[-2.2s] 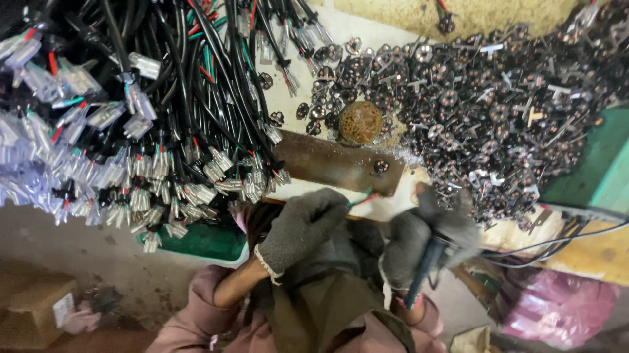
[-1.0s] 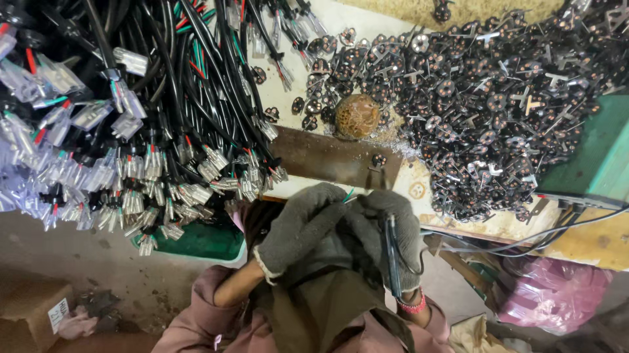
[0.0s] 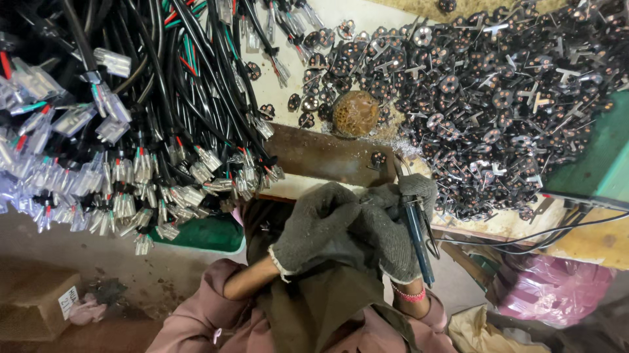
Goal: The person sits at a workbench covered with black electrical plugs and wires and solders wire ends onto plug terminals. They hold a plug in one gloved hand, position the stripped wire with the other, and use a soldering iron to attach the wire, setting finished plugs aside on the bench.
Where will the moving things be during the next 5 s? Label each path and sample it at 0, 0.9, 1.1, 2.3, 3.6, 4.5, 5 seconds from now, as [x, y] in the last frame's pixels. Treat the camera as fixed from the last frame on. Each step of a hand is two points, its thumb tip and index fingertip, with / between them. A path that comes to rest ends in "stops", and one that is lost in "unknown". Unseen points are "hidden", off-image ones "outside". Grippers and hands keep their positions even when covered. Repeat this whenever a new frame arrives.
blue-handled soldering iron: [414, 222] [400, 216] [383, 212] [385, 243] [384, 244] [390, 237] [403, 241]
black cable with red and green wires: [354, 201] [336, 180] [340, 184] [352, 184] stops
round black plug terminal disc: [377, 158] [371, 170] [358, 176] stops
left hand: [352, 211]/[351, 209] [342, 179]/[334, 172] [342, 186]/[335, 181] [354, 190]/[354, 177] [351, 193]/[353, 180] [353, 190]/[349, 186] [353, 186]/[351, 181]
right hand: [367, 211]/[380, 196] [373, 185]/[396, 180] [356, 188]/[385, 179] [363, 221]/[374, 211] [365, 223]/[373, 212] [369, 220]/[377, 209] [396, 213]/[397, 211]

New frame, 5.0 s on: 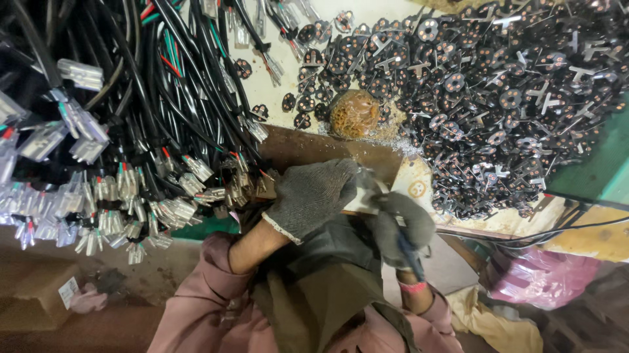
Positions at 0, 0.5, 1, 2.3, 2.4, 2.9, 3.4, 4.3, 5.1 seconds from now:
blue-handled soldering iron: [401, 235] [424, 247] [388, 212] [400, 228] [405, 228] [400, 214] [407, 213] [400, 221] [383, 216]
black cable with red and green wires: [351, 180] [347, 178] [347, 180] [347, 184] [346, 184] [351, 186] [353, 186] [321, 103] [346, 175]
round black plug terminal disc: [359, 174] [353, 175] hidden [349, 168] [346, 162] [352, 169] [352, 171] [319, 91] [351, 173]
left hand: [351, 182]/[349, 176] [345, 183]/[340, 182] [350, 193]/[345, 182] [342, 194]/[342, 183] [338, 194]/[340, 183] [346, 196]/[346, 186] [349, 196]/[348, 187] [327, 129]/[324, 126] [345, 185]/[340, 177]
right hand: [394, 206]/[395, 205] [405, 209]/[398, 199] [371, 190]/[387, 176] [361, 202]/[384, 189] [367, 201]/[393, 188] [367, 195]/[386, 177] [384, 196]/[383, 184] [372, 186]/[392, 185] [358, 184]/[375, 173]

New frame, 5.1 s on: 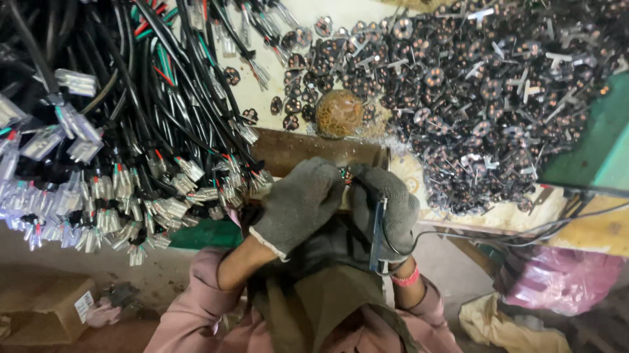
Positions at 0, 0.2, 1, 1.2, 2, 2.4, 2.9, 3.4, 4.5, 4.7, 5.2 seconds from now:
blue-handled soldering iron: [379, 216] [379, 213] [395, 236] [386, 232] [385, 232] [386, 236] [380, 235] [382, 239] [422, 284] [417, 212] [409, 215]
black cable with red and green wires: [341, 176] [341, 175] [343, 176] [344, 178] [344, 179] [345, 178] [345, 182] [344, 181] [323, 175] [328, 171] [330, 171]
round black plug terminal disc: [346, 175] [348, 173] [348, 174] [348, 175] [348, 175] [350, 175] [350, 180] [351, 179] [326, 171] [332, 168] [332, 167]
left hand: [340, 186]/[335, 179] [338, 188]/[334, 177] [338, 181]/[337, 172] [341, 184]/[340, 172] [342, 180]/[341, 173] [342, 183]/[342, 173] [343, 185]/[341, 175] [343, 191]/[343, 177] [324, 179]/[319, 174] [324, 175]/[320, 172] [324, 172]/[321, 169]
right hand: [353, 186]/[368, 173] [346, 187]/[363, 170] [376, 220]/[380, 198] [365, 222]/[375, 207] [361, 216]/[369, 205] [361, 214]/[369, 204] [357, 216]/[365, 205] [360, 218]/[369, 209] [390, 206]/[401, 196] [390, 170]/[408, 158] [388, 171]/[406, 166]

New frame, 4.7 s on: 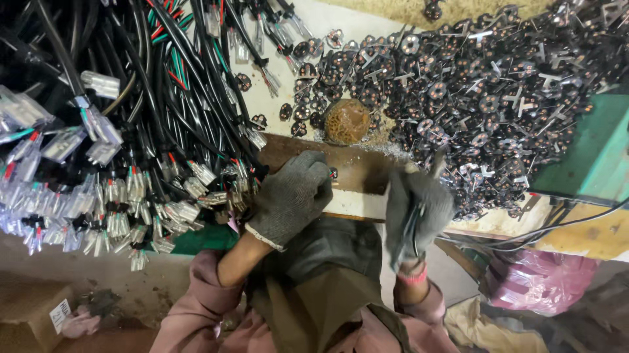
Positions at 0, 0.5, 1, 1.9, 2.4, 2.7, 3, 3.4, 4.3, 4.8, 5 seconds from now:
blue-handled soldering iron: [414, 218] [408, 221] [392, 207] [361, 221] [402, 228] [395, 218] [412, 212] [406, 208] [393, 228] stops
black cable with red and green wires: [329, 176] [331, 177] [331, 175] [330, 180] [343, 185] [311, 196] [456, 74] outside hidden hidden hidden
black cable with red and green wires: hidden hidden hidden hidden hidden hidden hidden outside [333, 197] [343, 202] [346, 203]
round black plug terminal disc: [333, 174] [334, 173] [334, 173] [334, 176] [348, 182] [335, 187] [385, 108] outside hidden hidden hidden
round black plug terminal disc: hidden [368, 178] [370, 174] [371, 167] stops
left hand: [325, 180]/[321, 178] [325, 178]/[323, 175] [326, 177]/[323, 174] [328, 184]/[324, 180] [341, 194]/[341, 184] [313, 214]/[313, 193] [421, 190]/[433, 163] [244, 33]/[221, 13] [332, 207]/[331, 199] [338, 208]/[338, 200] [339, 212]/[338, 199]
right hand: [389, 177]/[406, 166] [388, 178]/[406, 173] [368, 179]/[385, 166] [365, 200]/[358, 178] [367, 191]/[388, 180] [366, 185]/[389, 169] [376, 185]/[387, 166] [388, 175]/[402, 164] [376, 200]/[390, 185] [357, 209]/[390, 195] [356, 213]/[382, 195]

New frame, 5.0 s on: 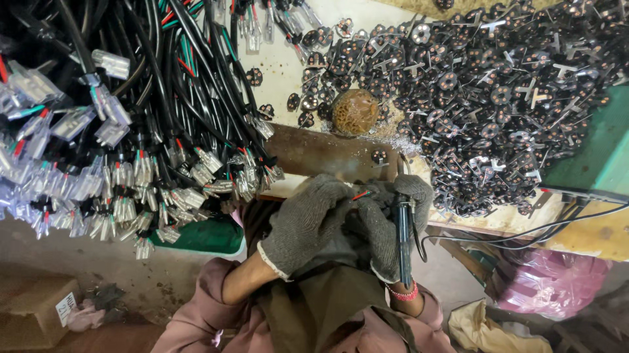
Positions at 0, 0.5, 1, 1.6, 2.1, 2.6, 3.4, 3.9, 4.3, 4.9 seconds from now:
blue-handled soldering iron: [403, 226] [404, 239] [394, 245] [409, 224] [390, 209] [394, 238] [394, 236] [389, 235] [392, 239] [389, 234]
black cable with red and green wires: [352, 199] [348, 197] [344, 201] [336, 168] [343, 181] [348, 179] stops
round black plug terminal disc: [379, 157] [379, 157] [379, 157] [379, 157] [365, 163] [356, 170] stops
left hand: [345, 207]/[344, 194] [343, 207]/[339, 191] [339, 208]/[340, 198] [342, 175]/[333, 174] [342, 184]/[336, 178] [346, 180]/[338, 180] [353, 183]/[348, 179] [352, 182]/[347, 176] [355, 187]/[347, 182] [355, 194]/[348, 180]
right hand: [362, 210]/[389, 192] [363, 215]/[359, 205] [358, 219]/[379, 193] [373, 192]/[405, 181] [361, 184]/[386, 170] [369, 215]/[381, 207] [369, 217]/[377, 204] stops

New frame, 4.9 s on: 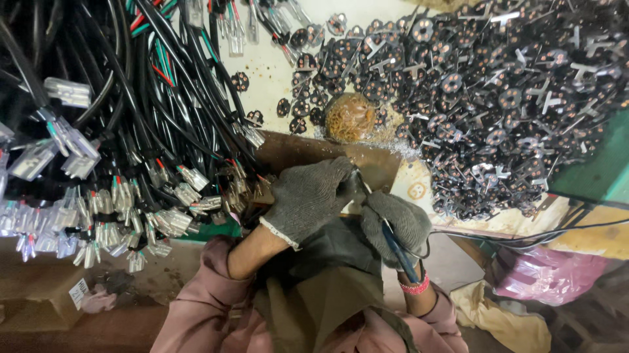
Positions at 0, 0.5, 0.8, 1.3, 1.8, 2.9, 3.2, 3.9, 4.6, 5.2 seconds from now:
blue-handled soldering iron: [388, 233] [389, 239] [393, 234] [438, 238] [404, 211] [403, 220] [398, 219] [390, 229] [400, 221] [401, 223]
black cable with red and green wires: [348, 177] [349, 182] [352, 177] [342, 172] [347, 176] [337, 187] [344, 184] [349, 186] [340, 184] [351, 187]
round black plug terminal disc: [354, 171] [355, 175] [359, 172] [348, 168] [353, 172] [351, 160] [349, 167] [354, 178] [340, 159] [351, 172]
left hand: [353, 192]/[346, 178] [354, 192]/[346, 185] [353, 176]/[346, 175] [343, 172]/[339, 172] [347, 179]/[343, 177] [342, 197]/[338, 178] [341, 194]/[338, 188] [340, 206]/[347, 190] [337, 194]/[337, 185] [346, 194]/[347, 190]
right hand: [366, 213]/[375, 202] [364, 218]/[374, 207] [366, 213]/[376, 199] [420, 206]/[427, 192] [392, 192]/[401, 182] [360, 198]/[389, 183] [362, 196]/[374, 183] [368, 214]/[376, 189] [364, 199]/[385, 183] [363, 192]/[388, 188]

